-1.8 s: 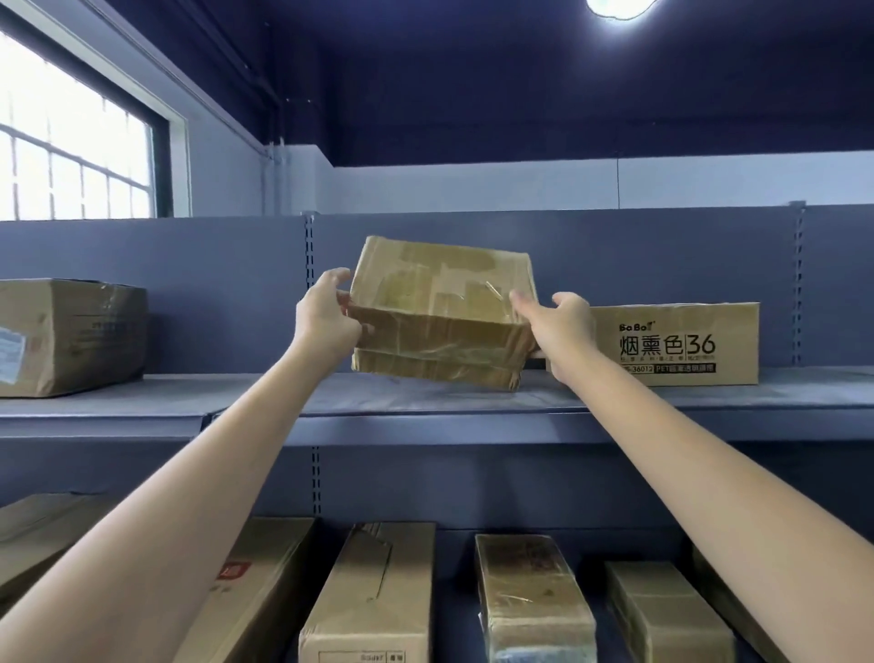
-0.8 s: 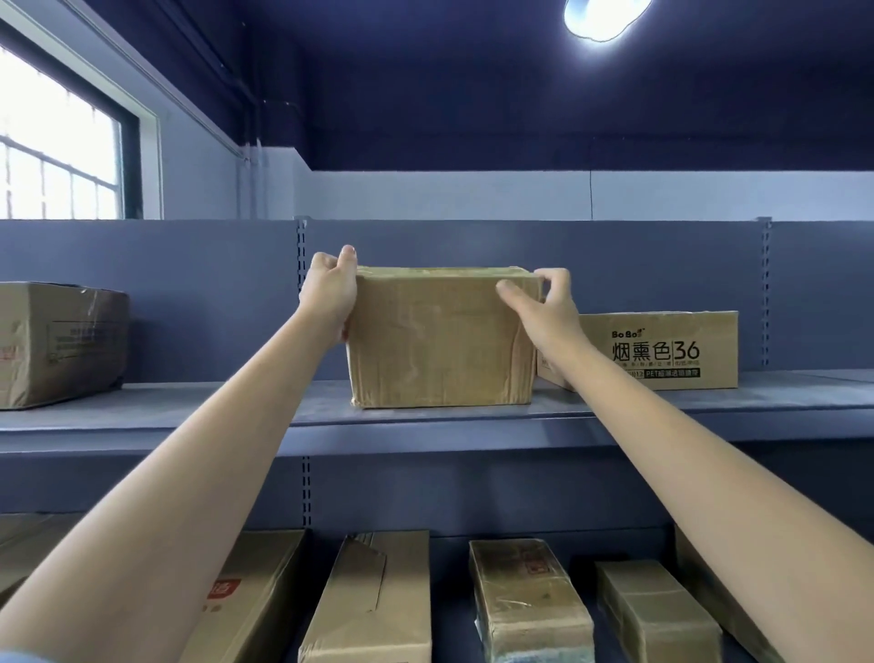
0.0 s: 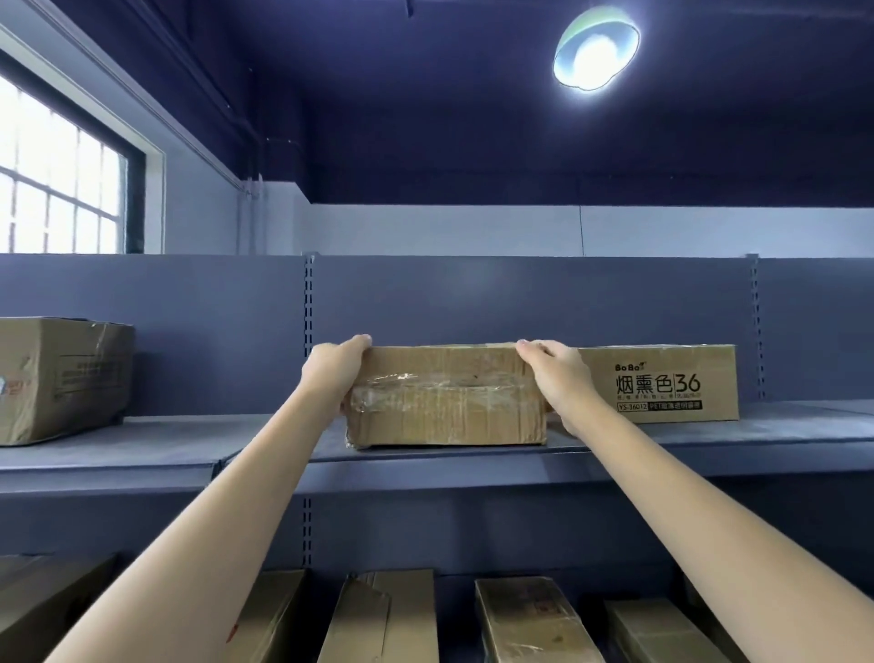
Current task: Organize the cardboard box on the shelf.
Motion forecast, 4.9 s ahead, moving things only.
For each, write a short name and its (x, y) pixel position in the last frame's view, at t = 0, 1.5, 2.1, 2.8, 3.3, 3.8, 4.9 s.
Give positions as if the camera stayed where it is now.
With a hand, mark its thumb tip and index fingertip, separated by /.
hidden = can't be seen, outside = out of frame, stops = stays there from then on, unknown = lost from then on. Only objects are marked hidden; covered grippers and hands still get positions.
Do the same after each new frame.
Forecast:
taped cardboard box with green-edged label: (445, 396) (416, 322) (416, 358) (398, 388) (279, 386) (273, 396) (276, 332)
left hand: (365, 334)/(363, 356) (394, 366)/(346, 308) (372, 339)/(370, 322) (360, 378)/(343, 341) (166, 400)/(153, 353) (107, 406)/(139, 348) (170, 391)/(158, 381)
right hand: (522, 336)/(521, 339) (454, 365)/(462, 359) (423, 350)/(433, 357) (423, 388)/(447, 337) (267, 398)/(281, 330) (233, 403)/(247, 339) (252, 344)/(264, 322)

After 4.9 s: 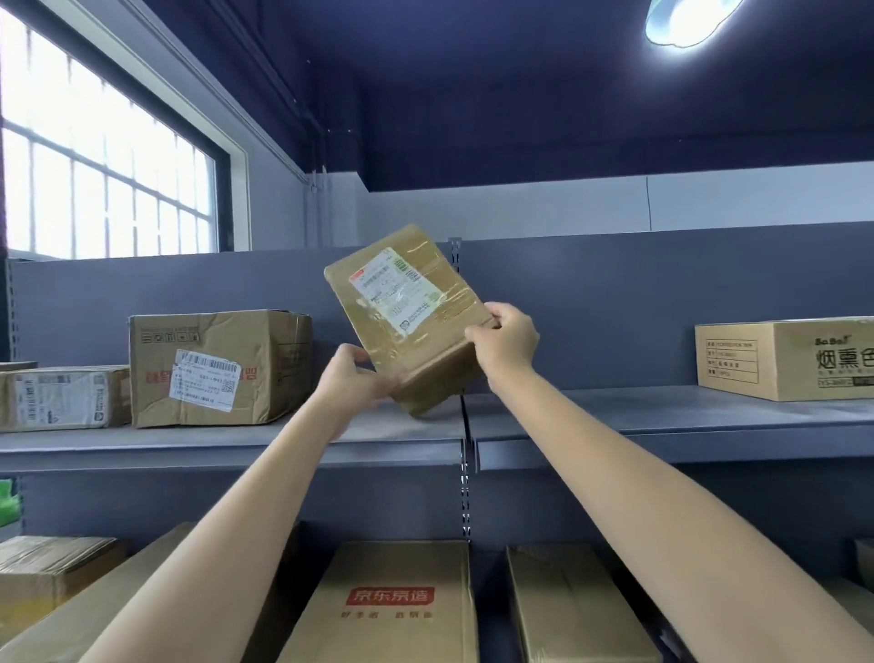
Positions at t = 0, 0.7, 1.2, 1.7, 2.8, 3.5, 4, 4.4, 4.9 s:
taped cardboard box with green-edged label: (410, 319) (441, 363) (415, 364) (418, 360) (408, 359) stops
BoBo 36 printed cardboard box: (788, 358) (788, 358) (788, 358) (788, 358) (788, 358) (804, 360) (773, 361) (754, 324) (752, 341)
left hand: (404, 374)/(385, 365) (373, 372)/(360, 346) (354, 372)/(342, 366) (398, 369)/(394, 328) (813, 363)/(783, 336) (783, 359)/(737, 317) (749, 307)/(738, 326) (741, 359)/(722, 323) (738, 332)/(706, 288)
right hand: (472, 328)/(476, 307) (512, 342)/(517, 306) (476, 381)/(476, 358) (531, 380)/(534, 341) outside outside outside outside outside

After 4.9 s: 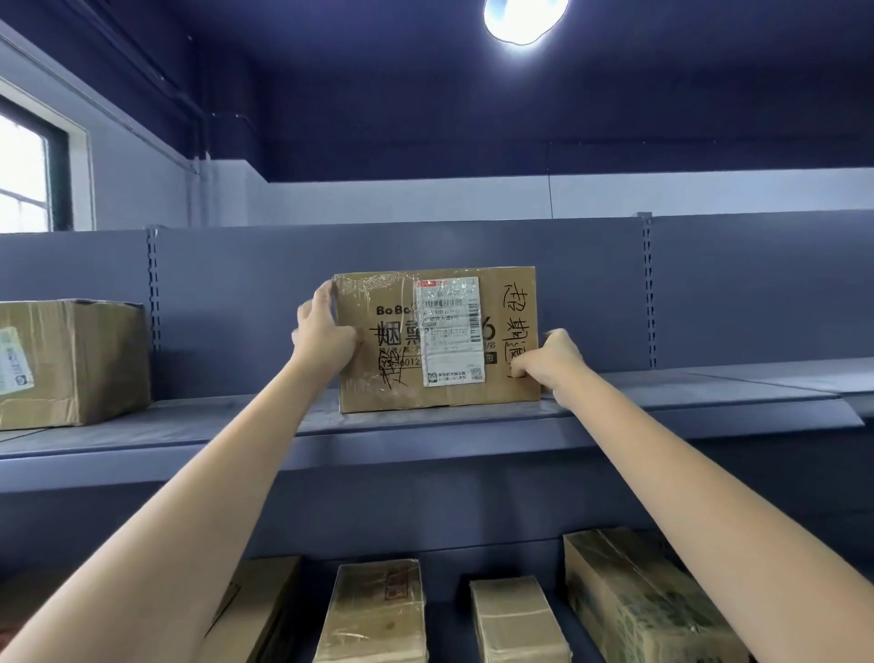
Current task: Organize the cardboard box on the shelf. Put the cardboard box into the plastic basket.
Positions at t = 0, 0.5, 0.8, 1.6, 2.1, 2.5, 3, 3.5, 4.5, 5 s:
BoBo 36 printed cardboard box: (437, 339) (407, 288) (401, 280) (360, 274) (237, 291) outside hidden hidden hidden hidden
left hand: (346, 330)/(330, 283) (310, 307)/(291, 289) (302, 325)/(290, 327) (286, 307)/(277, 288) (23, 350)/(23, 281) unknown
right hand: (511, 369)/(534, 343) (517, 297)/(547, 267) (455, 294)/(473, 251) (413, 307)/(405, 292) (287, 362)/(287, 353) unknown

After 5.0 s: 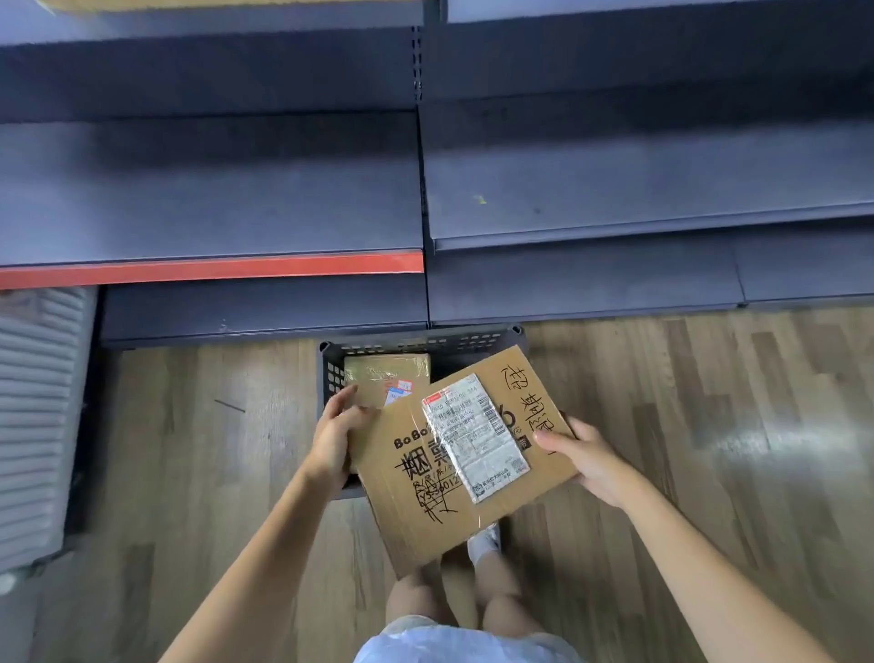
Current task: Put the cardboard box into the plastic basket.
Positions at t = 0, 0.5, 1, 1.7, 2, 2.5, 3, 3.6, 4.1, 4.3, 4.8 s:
BoBo 36 printed cardboard box: (462, 455) (475, 451) (471, 440) (466, 456) (464, 449) (471, 410) (481, 390) (470, 395) stops
left hand: (384, 414)/(369, 389) (420, 448)/(412, 444) (417, 427)/(415, 406) (417, 442)/(400, 423) (438, 480)/(431, 471) (447, 458)/(435, 421) (454, 426)/(442, 390) (440, 439)/(447, 416) (440, 435)/(442, 411) (450, 433)/(450, 410) (457, 434)/(455, 412)
right hand: (529, 435)/(529, 419) (530, 464)/(531, 453) (507, 487)/(534, 444) (506, 476)/(523, 454) (511, 464)/(514, 454) (502, 449)/(514, 438) (506, 441)/(520, 429) (499, 440)/(511, 426) (495, 439)/(510, 422) (496, 438)/(512, 418) (492, 438)/(501, 410)

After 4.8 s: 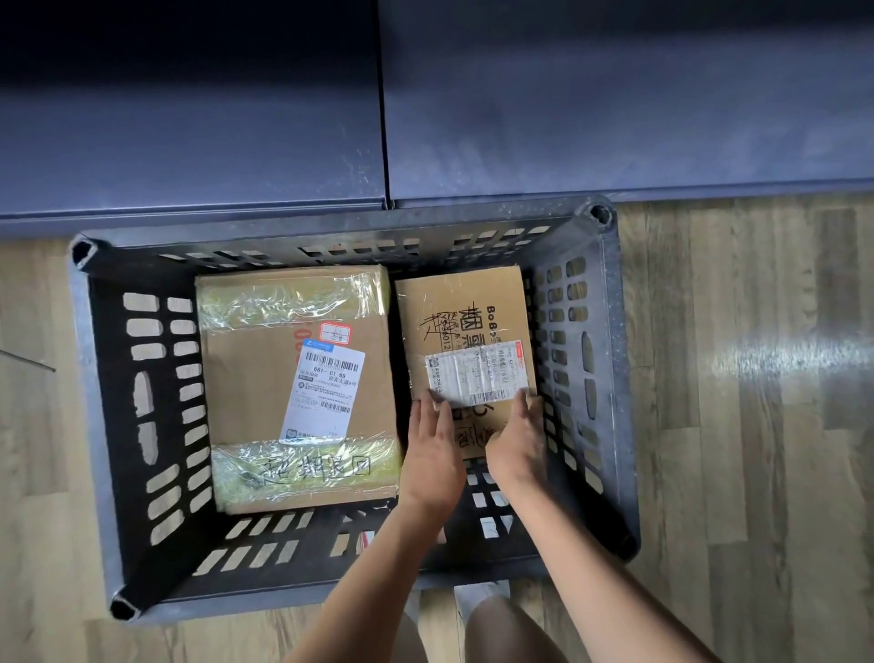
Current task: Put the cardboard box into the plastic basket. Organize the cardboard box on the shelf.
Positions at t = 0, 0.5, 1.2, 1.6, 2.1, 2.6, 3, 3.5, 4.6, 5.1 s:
left hand: (442, 436)/(439, 388) (431, 428)/(430, 380) (471, 423)/(433, 369) (462, 423)/(435, 361) (435, 474)/(410, 329) unknown
right hand: (509, 437)/(527, 381) (504, 439)/(525, 384) (476, 434)/(510, 375) (483, 437)/(521, 376) (592, 509)/(610, 387) unknown

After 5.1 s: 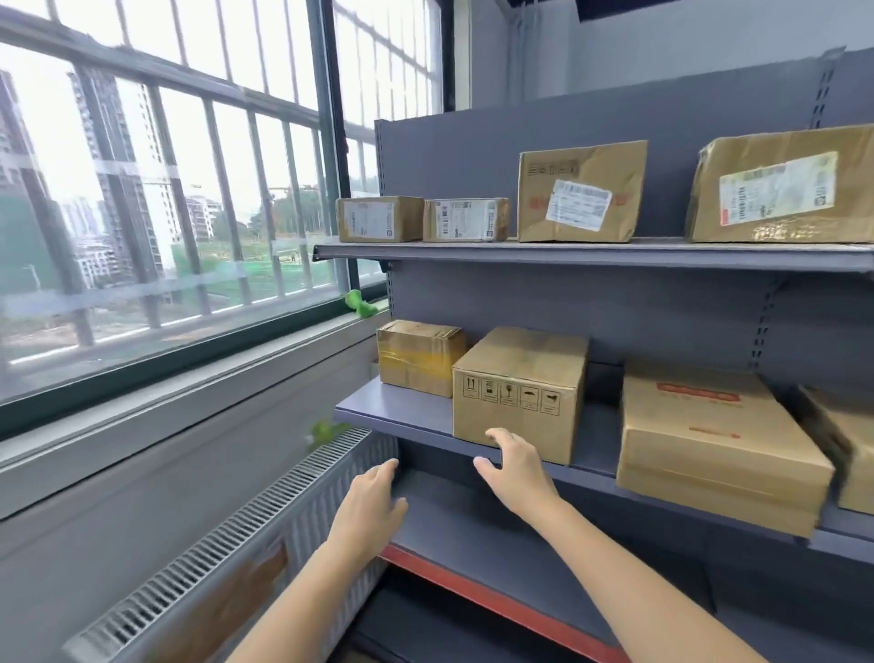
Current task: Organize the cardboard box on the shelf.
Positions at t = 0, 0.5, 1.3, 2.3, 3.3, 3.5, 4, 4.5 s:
small cardboard box with yellow tape: (419, 357) (419, 357) (409, 349) (403, 373) (391, 380) (398, 378) (395, 371) (392, 371)
left hand: (399, 494)/(391, 453) (379, 407)/(374, 382) (364, 345)/(368, 334) (368, 360)/(371, 365) (375, 351)/(363, 349) (376, 359)/(369, 354) (380, 367)/(378, 361) (442, 349)/(441, 339)
right hand: (478, 454)/(486, 429) (425, 393)/(431, 374) (422, 344)/(431, 341) (423, 364)/(435, 365) (421, 364)/(421, 367) (414, 371)/(431, 366) (408, 371)/(428, 365) (500, 337)/(510, 326)

